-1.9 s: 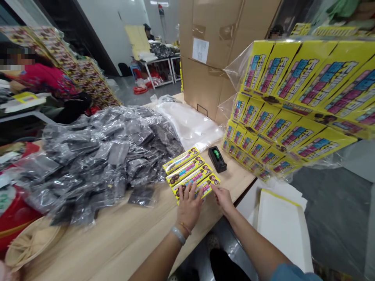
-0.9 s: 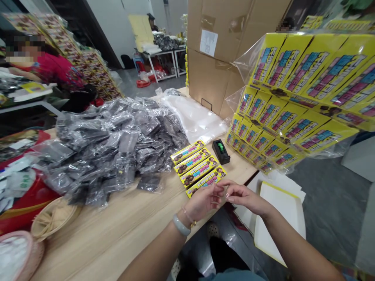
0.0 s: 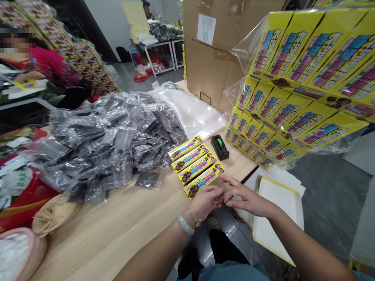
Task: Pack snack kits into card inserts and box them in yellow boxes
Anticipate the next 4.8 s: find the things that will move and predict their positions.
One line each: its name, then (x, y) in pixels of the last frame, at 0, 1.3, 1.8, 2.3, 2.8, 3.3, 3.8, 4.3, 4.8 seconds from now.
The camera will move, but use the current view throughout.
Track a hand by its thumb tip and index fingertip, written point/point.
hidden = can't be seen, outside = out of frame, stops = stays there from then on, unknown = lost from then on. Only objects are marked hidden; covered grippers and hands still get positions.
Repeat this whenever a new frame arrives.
yellow snack box: hidden hidden outside outside outside (144, 245) (168, 238) (172, 232) (172, 232)
yellow snack box: hidden hidden hidden outside outside outside (93, 264) stops
left hand: (223, 189)/(223, 193) (196, 186)/(198, 176) (149, 235)/(141, 218) unknown
right hand: (227, 202)/(226, 204) (228, 158)/(232, 161) unknown

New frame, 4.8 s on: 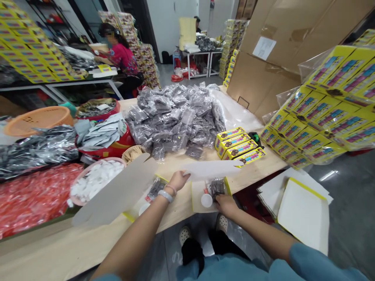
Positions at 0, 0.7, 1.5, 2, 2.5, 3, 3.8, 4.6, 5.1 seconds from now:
yellow snack box: (211, 193) (211, 199) (212, 198) (216, 195) (209, 190) (218, 185) (250, 160) (256, 162) (255, 157)
left hand: (190, 174)/(191, 177) (194, 201)/(194, 186) (195, 205)/(198, 190) (195, 203)/(200, 189) (195, 196)/(196, 184) (222, 191)/(227, 179) (253, 165)/(255, 158) (249, 167)/(254, 157) (247, 163)/(254, 156)
right hand: (220, 201)/(220, 202) (227, 199)/(224, 190) (190, 190)/(186, 189) (194, 196)/(184, 185) (228, 192)/(224, 187) (250, 170)/(252, 161) (267, 152)/(266, 153) (261, 143)/(259, 144) (259, 147)/(261, 149)

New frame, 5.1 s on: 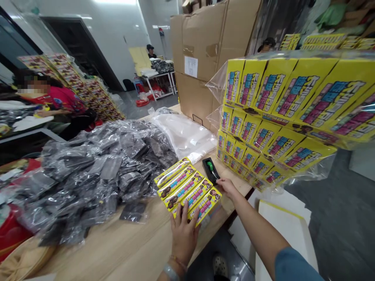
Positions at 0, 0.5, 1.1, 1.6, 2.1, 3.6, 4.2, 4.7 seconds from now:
yellow snack box: (203, 208) (203, 209) (211, 213) (207, 213) stops
yellow snack box: outside outside outside outside outside outside (155, 275) outside
left hand: (193, 222)/(200, 209) (198, 224)/(200, 209) outside/(166, 246) outside outside outside outside outside
right hand: (214, 181)/(218, 183) (220, 181)/(222, 185) (201, 228)/(203, 229) outside outside outside outside (195, 253)/(208, 225)

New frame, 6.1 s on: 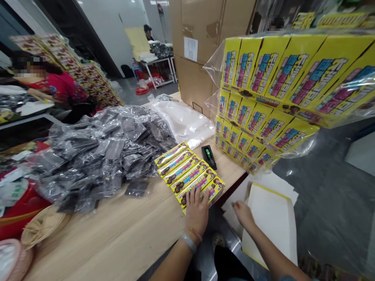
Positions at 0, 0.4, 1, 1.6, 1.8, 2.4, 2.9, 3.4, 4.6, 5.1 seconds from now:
yellow snack box: (207, 194) (208, 190) (207, 191) (206, 196) (204, 198) (204, 199) (206, 198) (206, 199) (215, 194) (198, 204)
white card tray with yellow rim: (271, 225) (271, 225) (271, 225) (271, 225) (271, 225) (271, 225) (271, 225) (271, 225) (265, 222) (222, 226)
left hand: (209, 202)/(210, 189) (200, 207)/(204, 189) (196, 205)/(191, 190) (191, 217)/(193, 195) (193, 216)/(192, 196) (194, 216)/(192, 196) (195, 216)/(192, 196) (194, 216)/(192, 196) (213, 207)/(222, 192) (141, 203)/(140, 192)
right hand: (232, 195)/(231, 204) (209, 161)/(208, 162) (196, 211)/(202, 221) (200, 220)/(204, 225) (192, 217)/(196, 221) (187, 220)/(190, 221) (193, 218)/(197, 226) (194, 212)/(199, 223) (291, 228)/(291, 229) unknown

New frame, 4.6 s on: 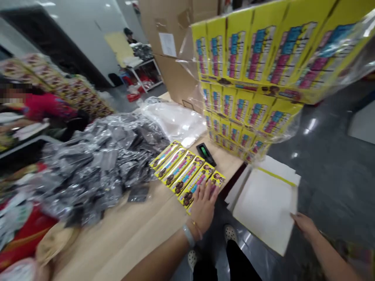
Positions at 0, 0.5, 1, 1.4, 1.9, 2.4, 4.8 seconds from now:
yellow snack box: (165, 155) (165, 155) (165, 155) (165, 155) (165, 155) (165, 155) (116, 195)
yellow snack box: (171, 163) (171, 163) (171, 163) (171, 163) (171, 163) (171, 163) (97, 208)
yellow snack box: (179, 170) (179, 170) (179, 170) (179, 170) (179, 170) (179, 170) (99, 208)
yellow snack box: (187, 177) (187, 177) (187, 177) (187, 177) (187, 177) (187, 177) (59, 240)
yellow snack box: (196, 186) (196, 186) (196, 186) (196, 186) (196, 186) hidden (51, 253)
yellow snack box: (209, 190) (193, 204) (193, 204) (193, 204) (193, 204) hidden outside
white card tray with yellow rim: (267, 208) (235, 210) (198, 211) (182, 221) (185, 225) stops
clear packet of dark pieces: (139, 194) (136, 193) (97, 184) (114, 184) (97, 208) (70, 215) hidden
left hand: (210, 203)/(217, 187) (141, 211)/(139, 200) (58, 208)/(68, 202) (100, 195)/(101, 195) (38, 232)/(49, 230) outside unknown

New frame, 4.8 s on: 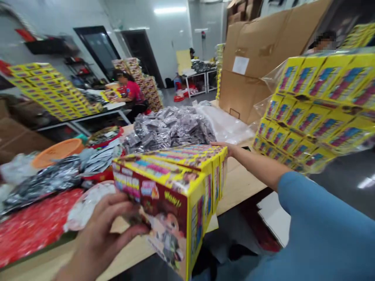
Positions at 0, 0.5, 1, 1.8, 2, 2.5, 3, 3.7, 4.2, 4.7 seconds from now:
yellow snack box: (211, 148) (178, 162) (187, 159) (183, 155) (182, 155) (184, 157) (183, 154) (182, 152) (186, 152) (181, 156)
yellow snack box: (203, 150) (179, 171) (189, 168) (187, 166) (185, 164) (187, 165) (187, 162) stops
yellow snack box: (195, 154) (181, 180) (191, 176) (188, 175) stops
yellow snack box: (185, 158) (184, 193) (193, 188) (189, 187) (187, 183) (190, 185) (186, 186) stops
yellow snack box: (174, 165) (186, 208) (195, 201) (190, 200) (188, 194) (190, 198) (184, 201) stops
yellow snack box: (161, 195) (192, 227) (200, 218) (195, 215) (192, 209) (192, 215) (191, 220) (191, 220) hidden hidden
right hand: (210, 145)/(206, 154) (178, 162)/(179, 165) (185, 160)/(187, 161) (217, 203)/(211, 215) (207, 199)/(204, 209) (207, 205)/(209, 213) (197, 191)/(202, 185) (185, 159)/(182, 149) (189, 156)/(185, 146) (183, 162)/(180, 153)

